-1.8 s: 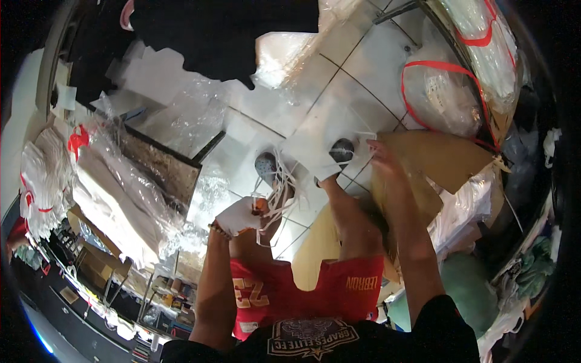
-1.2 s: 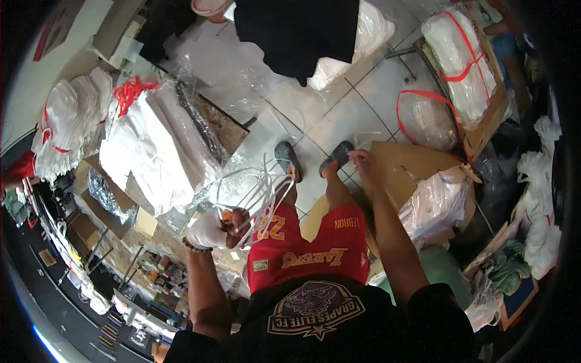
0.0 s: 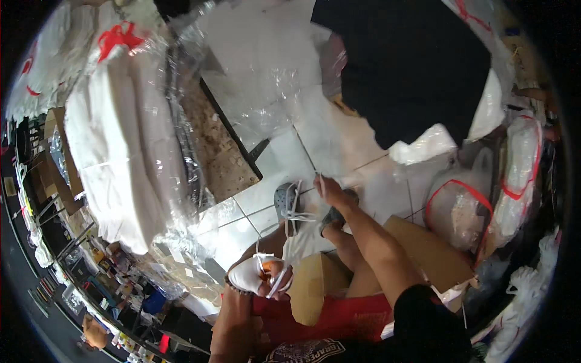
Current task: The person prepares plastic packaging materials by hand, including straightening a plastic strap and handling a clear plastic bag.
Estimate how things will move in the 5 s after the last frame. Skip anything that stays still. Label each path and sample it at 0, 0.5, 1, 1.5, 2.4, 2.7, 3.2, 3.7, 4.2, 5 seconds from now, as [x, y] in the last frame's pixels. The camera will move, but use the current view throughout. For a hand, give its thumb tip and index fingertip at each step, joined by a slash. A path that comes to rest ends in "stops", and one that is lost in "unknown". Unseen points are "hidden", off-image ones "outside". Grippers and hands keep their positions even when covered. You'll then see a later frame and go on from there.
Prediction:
bunch of white plastic straps: [289, 227] hidden hidden hidden hidden hidden hidden outside outside outside
knotted white plastic strap loop: [320, 183] [398, 291] hidden hidden hidden hidden hidden hidden hidden hidden
right hand: [315, 183]/[317, 185] [424, 303]/[425, 288] unknown

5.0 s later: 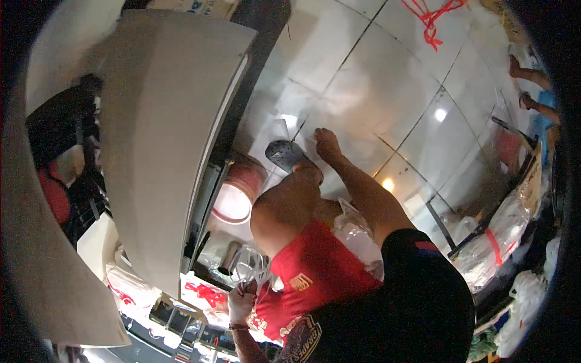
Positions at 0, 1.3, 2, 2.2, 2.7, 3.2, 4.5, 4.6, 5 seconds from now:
bunch of white plastic straps: [249, 267] [249, 362] [266, 340] [261, 355] outside [232, 351] hidden hidden hidden
knotted white plastic strap loop: hidden hidden [278, 340] [283, 308] [259, 354] outside outside outside outside
left hand: [253, 286]/[255, 287] outside [259, 354]/[260, 352] [249, 358]/[256, 359] outside [229, 356]/[230, 354] outside outside [240, 359]/[243, 354]
right hand: [319, 141]/[317, 135] outside/[276, 352] [298, 319]/[290, 310] [288, 313]/[275, 306] [258, 362]/[259, 355] outside outside outside outside

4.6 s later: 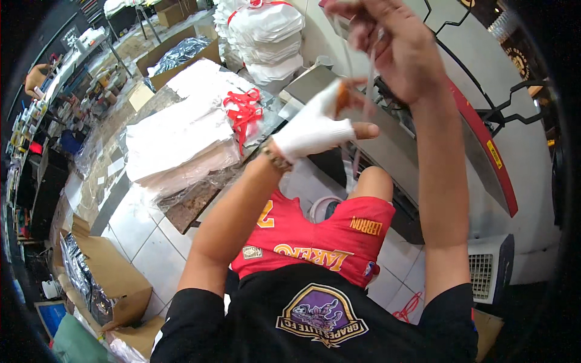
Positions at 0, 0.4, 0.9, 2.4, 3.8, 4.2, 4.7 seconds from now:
knotted white plastic strap loop: [368, 86] [372, 127] [349, 164] [296, 204] [213, 138] [238, 144] [193, 143]
left hand: [374, 127]/[370, 89] [278, 159]/[272, 164] [264, 181]/[261, 171] [206, 193]/[209, 200] [105, 38]/[112, 35] [70, 42]/[66, 46] unknown
right hand: outside [471, 94]/[465, 84] [448, 145]/[442, 129] [410, 202]/[412, 203] [356, 206]/[352, 202] [324, 193]/[320, 186] [275, 190]/[273, 180]

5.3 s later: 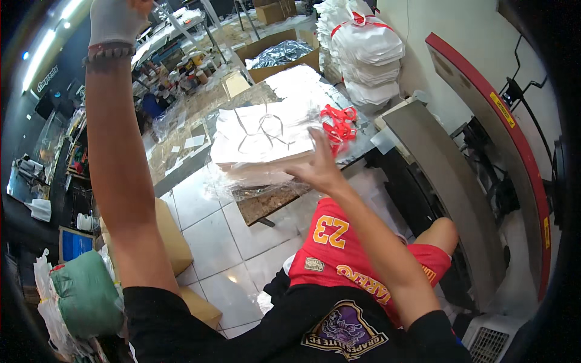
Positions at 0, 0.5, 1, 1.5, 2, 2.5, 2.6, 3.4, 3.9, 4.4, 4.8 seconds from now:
knotted white plastic strap loop: [268, 127] [305, 121] [454, 153] [420, 191] [422, 188] [419, 204] [421, 204] [379, 190] [418, 206] [426, 210] [424, 207]
left hand: outside [171, 36]/[181, 34] [228, 77]/[229, 80] [270, 75]/[254, 60] [394, 174]/[389, 176] [407, 209]/[412, 179] [417, 206]/[420, 188] [242, 137]/[247, 139] [406, 212]/[412, 185] [414, 217]/[416, 209] [403, 206]/[401, 204]
right hand: [295, 163]/[315, 130] [327, 62]/[319, 68] [538, 115]/[530, 104] [427, 167]/[427, 168] [432, 191]/[429, 190] [429, 201]/[424, 200] [429, 201]/[425, 200] [441, 220]/[436, 216] [422, 210]/[421, 208] [427, 212]/[423, 214] [453, 200]/[433, 201]

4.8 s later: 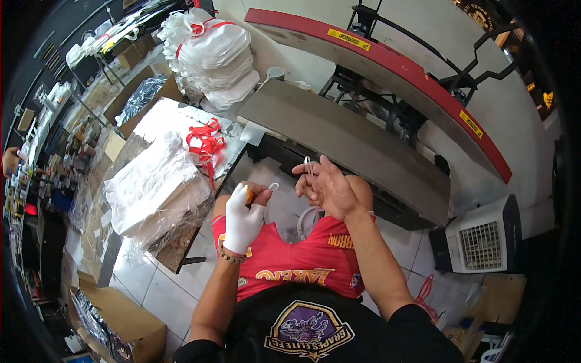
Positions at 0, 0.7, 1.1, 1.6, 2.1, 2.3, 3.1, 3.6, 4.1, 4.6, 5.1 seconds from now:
knotted white plastic strap loop: [290, 183] [288, 189] [284, 192] [292, 190] [290, 198] [292, 200] [296, 209] [286, 207] [287, 209] [297, 206] [279, 208]
left hand: [269, 194]/[267, 194] [282, 195]/[279, 193] [279, 193]/[279, 194] [282, 199]/[279, 199] [284, 201]/[283, 202] [286, 203]/[282, 207] [289, 213]/[285, 214] [282, 214]/[276, 217] [283, 216]/[278, 215] [265, 244]/[263, 234] [195, 258]/[194, 251]
right hand: [319, 159]/[299, 172] [300, 186]/[297, 198] [292, 196]/[288, 199] [298, 192]/[293, 194] [295, 204]/[288, 201] [296, 206]/[290, 204] [299, 207]/[298, 202] [298, 212]/[300, 208] [294, 213]/[293, 213] [331, 182]/[331, 182] [359, 161]/[360, 160]

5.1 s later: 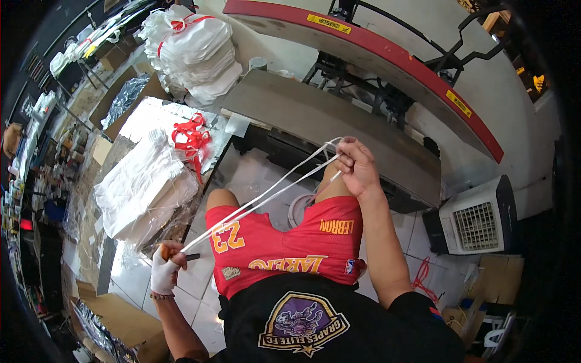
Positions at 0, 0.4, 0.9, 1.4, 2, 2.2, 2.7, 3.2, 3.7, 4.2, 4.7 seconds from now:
knotted white plastic strap loop: [265, 197] [294, 173] [282, 185] [282, 187] [278, 193] [277, 193] [229, 145] [186, 149] [235, 142] [297, 165] [252, 197]
left hand: [186, 255]/[184, 248] [255, 208]/[255, 201] [275, 185]/[273, 182] [277, 188]/[275, 184] [249, 194]/[246, 188] [274, 186]/[266, 172] [77, 118]/[91, 107] [28, 175]/[31, 174] [56, 178]/[58, 174] [95, 186]/[96, 185] [99, 212]/[99, 211]
right hand: [343, 144]/[344, 143] [302, 165]/[305, 161] [294, 177]/[282, 171] [282, 196]/[281, 188] [296, 182]/[296, 182] [290, 183]/[290, 181] [306, 173]/[301, 157] [404, 112]/[397, 120] [432, 130]/[433, 136] [434, 142]/[437, 134] [454, 152]/[456, 158]

